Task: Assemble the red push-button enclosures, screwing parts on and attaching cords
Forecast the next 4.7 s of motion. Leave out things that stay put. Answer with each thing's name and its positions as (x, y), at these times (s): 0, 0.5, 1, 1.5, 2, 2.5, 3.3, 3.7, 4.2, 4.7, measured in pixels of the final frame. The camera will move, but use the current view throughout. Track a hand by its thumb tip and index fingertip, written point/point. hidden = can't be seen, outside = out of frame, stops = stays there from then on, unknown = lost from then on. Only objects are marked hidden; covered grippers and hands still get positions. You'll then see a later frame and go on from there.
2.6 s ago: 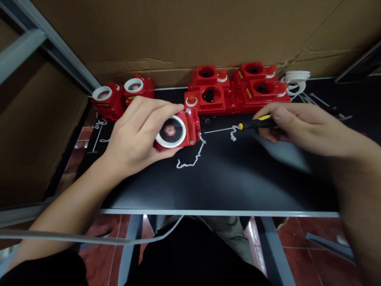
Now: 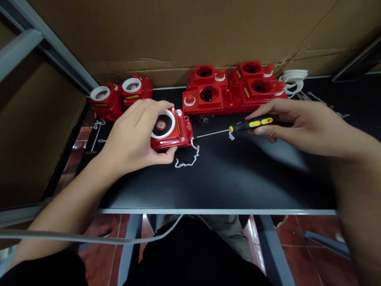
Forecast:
black and yellow screwdriver: (239, 127) (242, 126) (240, 128) (241, 124) (242, 128) (239, 125) (230, 136) stops
white cord: (193, 161) (193, 161) (193, 161) (193, 161) (193, 161) (187, 152) stops
left hand: (168, 141)/(180, 110) (169, 142)/(176, 107) (167, 141)/(174, 107) (167, 138)/(174, 106) (170, 141)/(170, 102) (167, 135)/(170, 105) (166, 152)/(170, 125) (167, 151)/(172, 125) stops
right hand: (248, 132)/(246, 123) (252, 127)/(245, 121) (253, 122)/(256, 141) (250, 131)/(247, 121) (263, 111)/(253, 139) (250, 130)/(244, 123) (238, 138)/(237, 133) (240, 129)/(249, 144) (238, 140)/(232, 135) (241, 134)/(232, 141)

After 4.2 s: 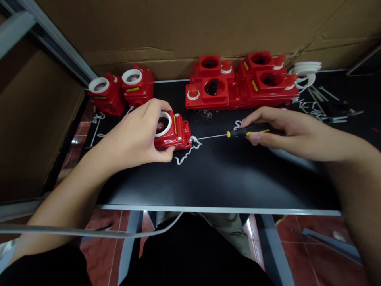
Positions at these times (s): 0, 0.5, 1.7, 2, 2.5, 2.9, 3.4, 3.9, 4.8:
red push-button enclosure with white ring: (168, 130) (168, 131) (149, 127) stops
black and yellow screwdriver: (236, 133) (236, 133) (224, 147) (227, 149) stops
white cord: (189, 151) (189, 151) (190, 140) (189, 152) (196, 156) (197, 148) (201, 158) (193, 163) (193, 155)
left hand: (167, 144)/(171, 117) (167, 144)/(173, 118) (181, 157)/(184, 162) (186, 156)/(187, 158) (188, 155)/(194, 159) (189, 153)/(198, 159) (196, 158)/(204, 162) (208, 162)/(191, 150) (214, 152)/(185, 153)
right hand: (243, 137)/(237, 132) (248, 130)/(237, 137) (220, 152)/(225, 146) (198, 157)/(200, 141) (200, 163)/(203, 164) unknown

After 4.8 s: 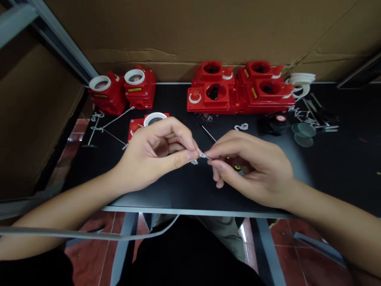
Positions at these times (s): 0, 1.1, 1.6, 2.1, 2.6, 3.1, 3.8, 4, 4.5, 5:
small metal hammer: (205, 156) (204, 155) (199, 161) (212, 171) stops
left hand: (218, 156)/(187, 155) (197, 155)/(200, 158) (197, 143)/(192, 150) (203, 154)/(198, 151) (198, 163)/(200, 160) (196, 162)/(200, 165) (202, 160)/(204, 160) (202, 160)/(204, 159) (201, 163)/(203, 160) (199, 166)/(202, 162)
right hand: (209, 162)/(204, 165) (207, 157)/(204, 159) (206, 163)/(202, 165) (194, 174)/(199, 168) (199, 152)/(200, 156) (207, 147)/(201, 148) (192, 164)/(198, 167) (194, 163)/(199, 157) (204, 154)/(205, 156) (208, 157)/(203, 158)

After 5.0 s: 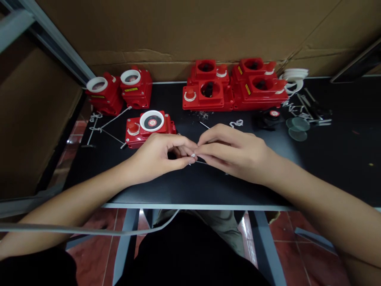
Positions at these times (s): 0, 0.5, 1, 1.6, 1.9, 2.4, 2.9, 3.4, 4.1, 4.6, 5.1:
white cord: (194, 155) (198, 150) (195, 147) (196, 152) (193, 158) (194, 150) (198, 144) (199, 156) (200, 160) (198, 154) (197, 152)
left hand: (194, 162)/(198, 159) (191, 157)/(194, 160) (191, 150)/(194, 159) (194, 154)/(196, 156) (201, 162)/(192, 166) (196, 160)/(189, 159) (195, 152)/(196, 156) (198, 159)/(200, 165) (201, 165)/(197, 170) (201, 163)/(197, 165) (200, 158)/(194, 162)
right hand: (203, 153)/(198, 154) (205, 144)/(201, 150) (201, 144)/(195, 146) (204, 152)/(203, 157) (197, 162)/(195, 162) (202, 150)/(202, 156) (205, 140)/(204, 144) (202, 152)/(200, 158) (187, 172)/(203, 164) (189, 162)/(200, 154) (194, 160)/(197, 160)

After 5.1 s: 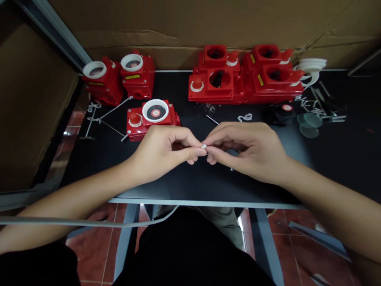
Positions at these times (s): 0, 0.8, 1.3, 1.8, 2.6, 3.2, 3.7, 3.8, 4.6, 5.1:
red push-button enclosure with white ring: (152, 118) (152, 118) (152, 118) (152, 118) (152, 118) (152, 118) (152, 118) (152, 118) (158, 121) (162, 122)
left hand: (208, 153)/(201, 157) (203, 149)/(204, 152) (209, 145)/(198, 146) (214, 150)/(199, 149) (199, 144)/(199, 146) (201, 149)/(197, 155) (194, 153)/(193, 154) (193, 151)/(192, 152) (178, 127)/(185, 134) (171, 139)/(177, 108)
right hand: (202, 156)/(204, 156) (192, 152)/(205, 155) (195, 158)/(211, 149) (195, 155)/(207, 153) (202, 152)/(215, 146) (201, 152)/(202, 149) (205, 148)/(206, 151) (205, 148)/(205, 149) (221, 123)/(216, 131) (225, 120)/(209, 121)

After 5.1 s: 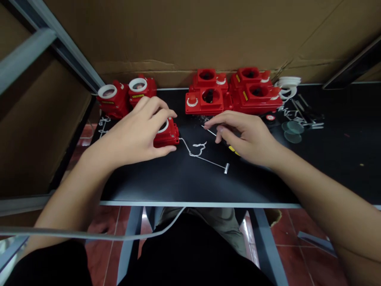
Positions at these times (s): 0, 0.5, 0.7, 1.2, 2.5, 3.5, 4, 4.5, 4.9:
red push-button enclosure with white ring: (163, 132) (167, 140) (172, 144) (167, 125) (159, 95) stops
white cord: (195, 151) (195, 151) (195, 151) hidden (162, 137) (136, 125) stops
small metal hammer: (211, 162) (211, 162) (211, 162) (211, 162) (185, 153) (142, 143) (120, 138) stops
small metal hammer: (125, 139) (125, 139) (125, 139) (125, 139) (128, 145) (112, 134) (108, 134) stops
left hand: (171, 146)/(176, 120) (164, 150)/(176, 121) (164, 152)/(186, 136) (137, 104)/(152, 82) (124, 147)/(127, 138) (111, 147)/(115, 142) (107, 145)/(112, 149) (123, 135)/(120, 139) (139, 122)/(131, 119)
right hand: (217, 129)/(203, 130) (213, 133)/(204, 133) (203, 149)/(195, 138) (180, 151)/(167, 139) (198, 164)/(195, 161) unknown

